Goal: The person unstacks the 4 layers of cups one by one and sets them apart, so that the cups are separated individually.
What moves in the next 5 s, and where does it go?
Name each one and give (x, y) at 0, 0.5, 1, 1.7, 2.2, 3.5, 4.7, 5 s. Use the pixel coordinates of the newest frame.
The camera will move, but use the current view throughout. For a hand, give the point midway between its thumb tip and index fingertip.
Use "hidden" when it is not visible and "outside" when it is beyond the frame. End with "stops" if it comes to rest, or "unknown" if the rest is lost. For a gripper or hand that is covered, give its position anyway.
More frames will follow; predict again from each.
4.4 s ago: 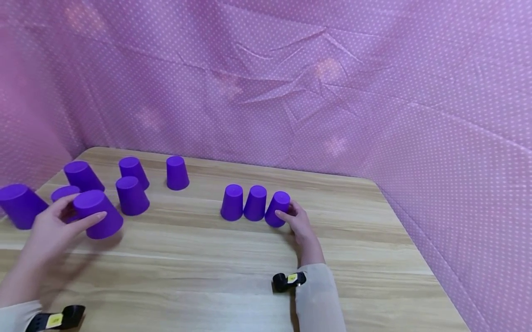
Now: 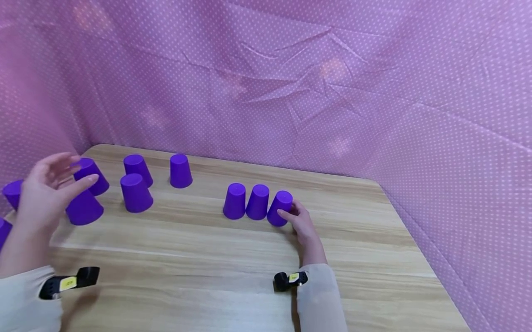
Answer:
purple plastic cup: (234, 201) (234, 201) (234, 201) (234, 201) (234, 200) (226, 201) (169, 201) (154, 203)
left hand: (81, 168) (127, 171) (178, 172) (225, 185) (233, 190) (226, 191) (165, 189) (149, 190)

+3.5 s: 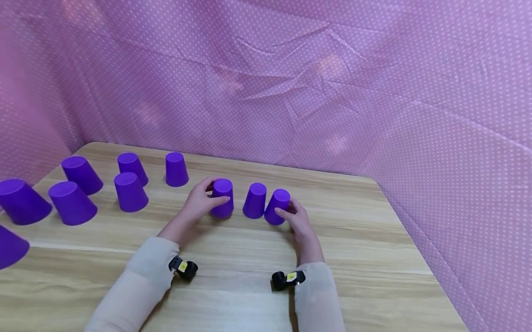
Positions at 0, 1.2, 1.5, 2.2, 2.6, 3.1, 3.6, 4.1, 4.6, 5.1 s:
purple plastic cup: (222, 198) (163, 198) (147, 200) (112, 210) (98, 217) (83, 226) (72, 232) (62, 235) stops
left hand: (222, 188) (160, 186) (144, 187) (109, 197) (95, 205) (82, 213) (69, 219) (56, 221) (54, 216) (53, 202)

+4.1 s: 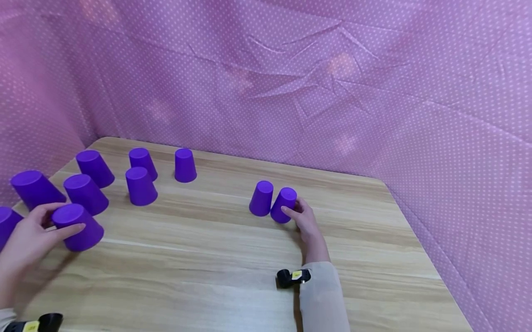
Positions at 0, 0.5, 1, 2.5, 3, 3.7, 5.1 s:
left hand: (70, 214) (68, 209) (67, 195) (163, 176) (190, 176) (223, 181) (260, 191)

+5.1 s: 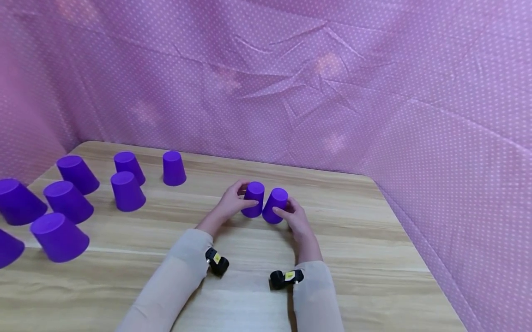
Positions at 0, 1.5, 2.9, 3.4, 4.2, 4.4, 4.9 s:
purple plastic cup: (254, 199) (227, 191) (152, 206) (135, 216) (131, 222) stops
left hand: (251, 192) (225, 184) (146, 195) (131, 206) (126, 211) stops

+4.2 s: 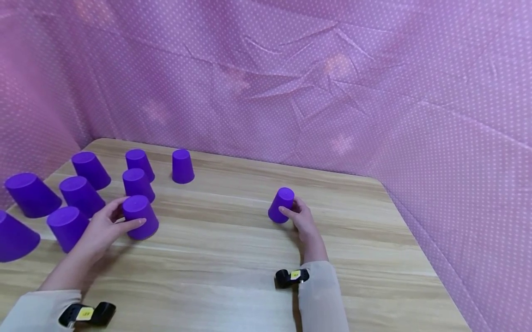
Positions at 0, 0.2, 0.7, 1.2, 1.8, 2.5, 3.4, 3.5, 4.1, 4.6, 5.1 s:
purple plastic cup: (281, 205) (281, 205) (281, 205) (282, 204) (276, 199) (243, 187) (204, 186) (200, 186) (184, 195) (183, 197) hidden
right hand: (279, 202) (279, 202) (279, 202) (280, 201) (274, 194) (239, 183) (200, 182) (196, 182) (179, 191) (178, 192) unknown

